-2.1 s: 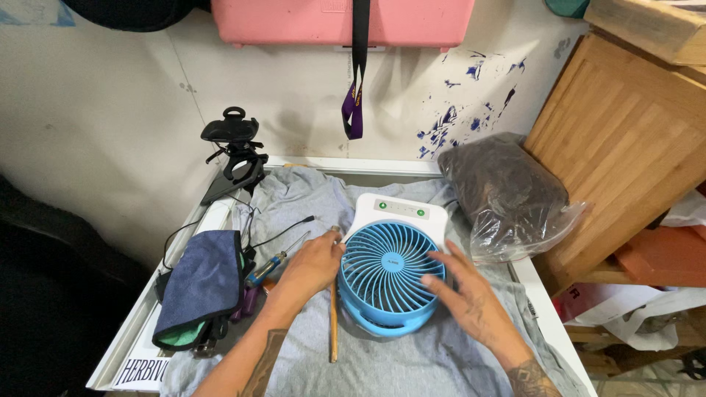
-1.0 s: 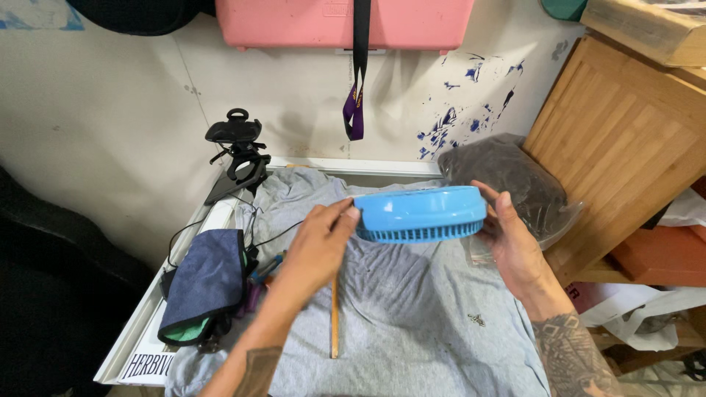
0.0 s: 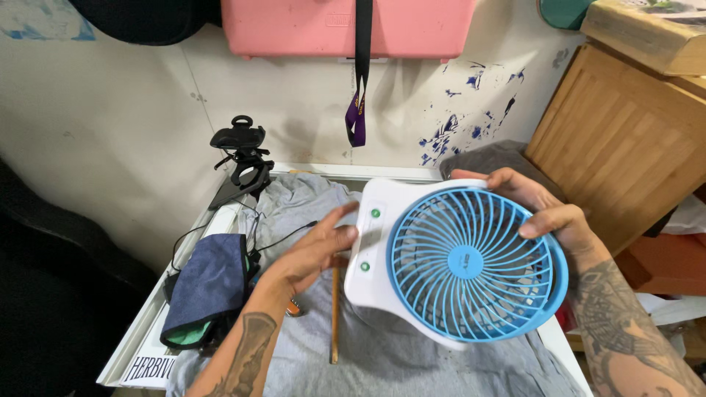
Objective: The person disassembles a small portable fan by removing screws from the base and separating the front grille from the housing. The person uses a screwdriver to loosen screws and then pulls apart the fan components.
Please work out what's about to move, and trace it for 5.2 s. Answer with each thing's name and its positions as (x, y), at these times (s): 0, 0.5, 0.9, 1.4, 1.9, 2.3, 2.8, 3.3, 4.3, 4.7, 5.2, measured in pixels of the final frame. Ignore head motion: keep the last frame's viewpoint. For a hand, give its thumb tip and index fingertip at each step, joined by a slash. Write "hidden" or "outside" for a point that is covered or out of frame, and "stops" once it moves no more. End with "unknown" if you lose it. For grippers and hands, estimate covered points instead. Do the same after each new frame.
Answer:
blue and white portable fan: (452, 261) (414, 246) (408, 224) (412, 236) (410, 234) (387, 199) (406, 217) (408, 238) (403, 245) stops
left hand: (357, 235)/(352, 207) (343, 258)/(343, 239) (362, 274)/(351, 246) (340, 269)/(333, 243) (346, 275)/(342, 244) (372, 271)/(335, 236) (358, 291)/(357, 279) (373, 247)/(356, 232) (353, 253)/(349, 248) (355, 258)/(348, 249) (270, 267)/(268, 267)
right hand: (531, 233)/(494, 186) (484, 181)/(468, 168) (450, 250)/(449, 226) (453, 257)/(454, 224) (454, 246)/(453, 213) (411, 246)/(414, 214) (451, 237)/(432, 223) (456, 255)/(433, 242) (446, 246)/(438, 236) (443, 249)/(435, 240) (434, 251)/(430, 247)

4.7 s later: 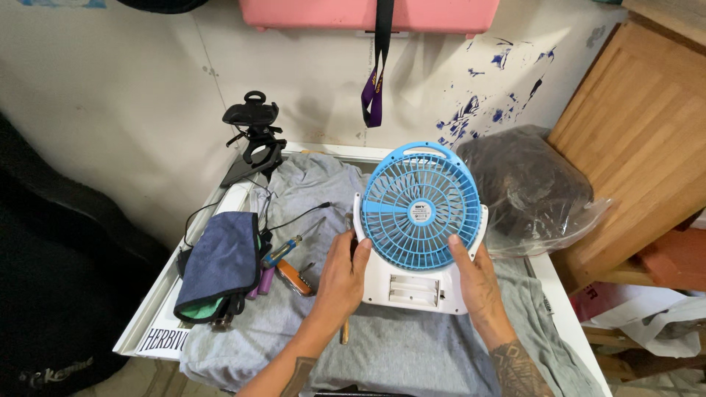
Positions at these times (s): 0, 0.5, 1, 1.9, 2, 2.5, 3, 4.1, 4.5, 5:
blue-handled screwdriver: (289, 246) (289, 246) (282, 234) (332, 325) (334, 331) (365, 343) (371, 324) (371, 319) (370, 322) (377, 321)
left hand: (366, 243)/(359, 233) (278, 250)/(276, 249) (282, 245)/(268, 240) (344, 337)/(334, 314) (348, 340)/(338, 317) (362, 360)/(372, 324) (369, 342)/(372, 307) (360, 319)/(370, 299) (365, 317)/(368, 300) (376, 350)/(381, 279)

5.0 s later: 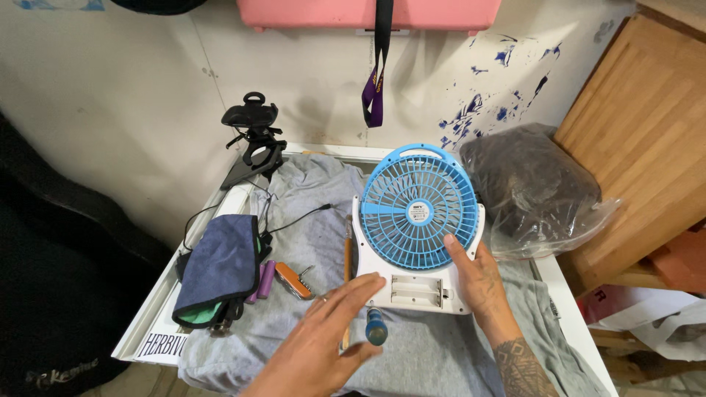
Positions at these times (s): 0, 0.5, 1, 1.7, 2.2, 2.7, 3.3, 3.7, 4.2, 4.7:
blue-handled screwdriver: (376, 325) (376, 342) (374, 338) stops
left hand: (378, 354)/(381, 281) (381, 359)/(392, 327) (386, 354)/(385, 324) (374, 351)/(384, 318) (388, 349)/(376, 311) (382, 352)/(377, 325) (385, 350)/(378, 325) (378, 355)/(387, 323) (378, 357)/(383, 322) (381, 362)/(377, 319)

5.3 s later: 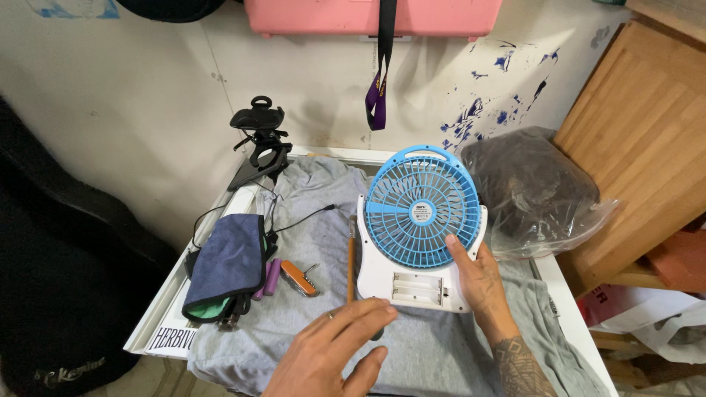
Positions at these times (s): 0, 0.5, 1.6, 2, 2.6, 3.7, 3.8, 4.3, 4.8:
blue and white portable fan: (420, 228) (420, 215) (422, 173) stops
blue-handled screwdriver: (377, 333) (381, 320) (382, 243) stops
left hand: (380, 351)/(383, 320) (384, 333)/(386, 309) (388, 255)/(390, 236) (395, 252)/(385, 235) (391, 254)/(381, 235) (388, 257)/(380, 237) (384, 261)/(385, 234) (392, 260)/(386, 237) (392, 253)/(382, 237)
right hand: (452, 239)/(448, 233) (454, 225)/(449, 219) (449, 183)/(447, 179) stops

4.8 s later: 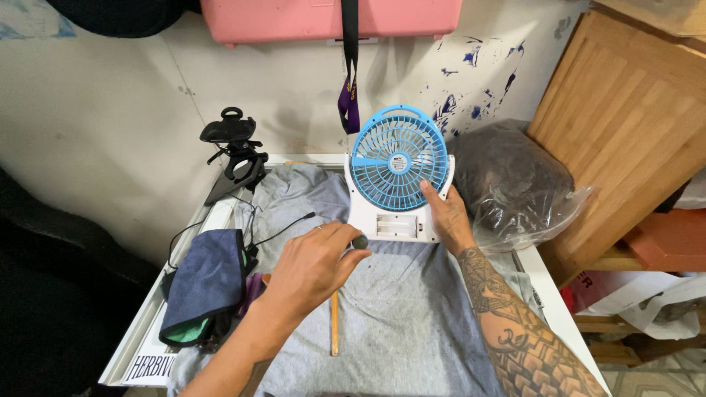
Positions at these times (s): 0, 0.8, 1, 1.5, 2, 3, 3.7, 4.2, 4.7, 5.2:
left hand: (368, 255)/(358, 240) (357, 264)/(364, 236) (362, 259)/(358, 241) (361, 257)/(362, 239) (357, 259)/(361, 241) (355, 265)/(367, 240) (364, 258)/(358, 243) (365, 262)/(360, 238) (355, 261)/(368, 226) (354, 264)/(363, 231)

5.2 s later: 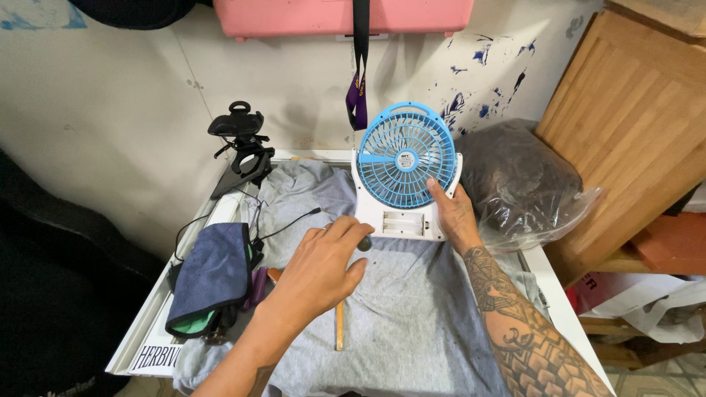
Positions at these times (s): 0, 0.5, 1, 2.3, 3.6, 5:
left hand: (361, 262)/(370, 229) (365, 263)/(375, 225) (371, 259)/(365, 227) (356, 248)/(362, 231) (364, 264)/(368, 240) (376, 261)/(361, 239)

